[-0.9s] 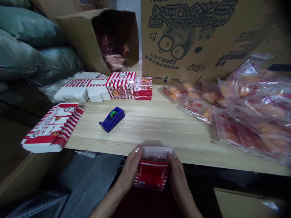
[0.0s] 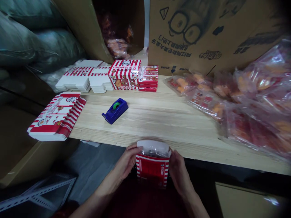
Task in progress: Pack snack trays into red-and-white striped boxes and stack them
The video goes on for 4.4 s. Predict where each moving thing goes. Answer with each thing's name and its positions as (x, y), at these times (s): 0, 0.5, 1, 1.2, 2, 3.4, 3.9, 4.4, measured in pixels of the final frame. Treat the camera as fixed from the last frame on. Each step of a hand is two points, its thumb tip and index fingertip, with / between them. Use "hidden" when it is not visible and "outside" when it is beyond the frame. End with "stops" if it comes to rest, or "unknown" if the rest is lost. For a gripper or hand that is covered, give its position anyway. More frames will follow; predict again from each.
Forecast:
red-and-white striped box: (152, 168) (156, 173) (156, 170) (157, 172) (158, 169) (155, 167) (165, 160) (180, 149)
left hand: (144, 149)/(145, 146) (150, 147)/(152, 142) (146, 149)/(152, 145) (148, 151)/(155, 145) (155, 148)/(160, 145) (110, 115)/(109, 112) (107, 113)/(106, 115) (104, 120)/(104, 122)
right hand: (171, 148)/(159, 145) (169, 154)/(170, 149) (171, 153)/(165, 147) (170, 157)/(165, 147) (164, 149)/(159, 145) (164, 160)/(158, 154) unknown

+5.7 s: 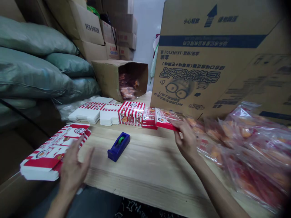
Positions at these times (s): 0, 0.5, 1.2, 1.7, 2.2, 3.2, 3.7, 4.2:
red-and-white striped box: (167, 119) (151, 111) stops
red-and-white striped box: (55, 147) (97, 163) (169, 189) (179, 208) (175, 212) outside outside outside
right hand: (176, 130)/(170, 126) (152, 124)/(149, 118) (183, 192)/(175, 179) (192, 210)/(183, 199) (182, 214)/(177, 207) (176, 217)/(170, 202) (186, 205)/(184, 184) (183, 201)/(180, 204)

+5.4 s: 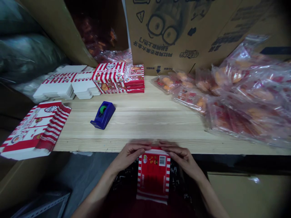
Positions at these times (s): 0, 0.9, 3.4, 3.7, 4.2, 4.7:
red-and-white striped box: (154, 173) (154, 174) (164, 131) (155, 130) (156, 129) (153, 132)
left hand: (146, 150)/(153, 147) (147, 151)/(155, 144) (89, 126)/(88, 129) (130, 131)/(133, 129) (153, 124)/(142, 111) (142, 121)/(143, 127)
right hand: (167, 151)/(161, 148) (165, 151)/(158, 146) (189, 130)/(191, 119) (164, 136)/(159, 129) (166, 138)/(157, 128) (180, 123)/(177, 118)

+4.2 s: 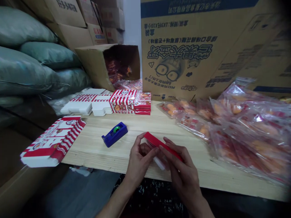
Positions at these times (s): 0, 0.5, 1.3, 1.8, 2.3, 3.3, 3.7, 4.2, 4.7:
red-and-white striped box: (160, 150) (158, 154) (153, 147) (152, 149) (151, 145) (153, 159) (156, 158) (152, 161) (153, 196)
clear-wrapped snack tray: (193, 124) (193, 124) (198, 120) (214, 116) (139, 148) (124, 159) (125, 151) (137, 146) (152, 175)
left hand: (157, 146)/(149, 133) (148, 142)/(148, 148) (145, 145)/(146, 138) (143, 140)/(142, 131) (127, 148)/(127, 146) (122, 158)/(121, 143) (116, 145)/(115, 139) (139, 166)/(137, 142) (145, 174)/(147, 163)
right hand: (169, 160)/(161, 148) (182, 148)/(180, 142) (192, 126)/(188, 123) (237, 113)/(230, 116) (159, 143)/(155, 126) (151, 174)/(141, 145) (152, 173)/(148, 143) (145, 172)/(162, 145) (173, 174)/(171, 168)

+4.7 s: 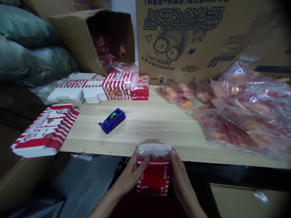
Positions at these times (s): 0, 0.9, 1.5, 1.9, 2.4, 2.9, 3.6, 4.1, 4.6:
red-and-white striped box: (154, 172) (153, 175) (155, 178) (155, 176) (154, 175) (153, 175) (158, 170) (155, 171) (165, 132)
left hand: (146, 155)/(147, 145) (144, 154)/(144, 151) (146, 161)/(152, 158) (149, 157)/(154, 157) (151, 152)/(156, 150) (146, 165)/(153, 153) (104, 120)/(103, 121) (101, 122)/(103, 124) (104, 127)/(104, 128)
right hand: (172, 153)/(170, 148) (174, 152)/(165, 152) (171, 162)/(165, 160) (167, 161)/(163, 161) (159, 154)/(155, 150) (164, 168)/(157, 153) (167, 161)/(164, 155) (167, 162)/(164, 154) (179, 134)/(177, 126)

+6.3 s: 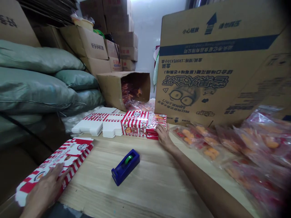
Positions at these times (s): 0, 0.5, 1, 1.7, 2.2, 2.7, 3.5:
red-and-white striped box: hidden (59, 165) (127, 159) outside outside outside outside
right hand: (160, 133)/(153, 131) (161, 132)/(155, 128) (165, 169)/(160, 156) outside outside outside outside

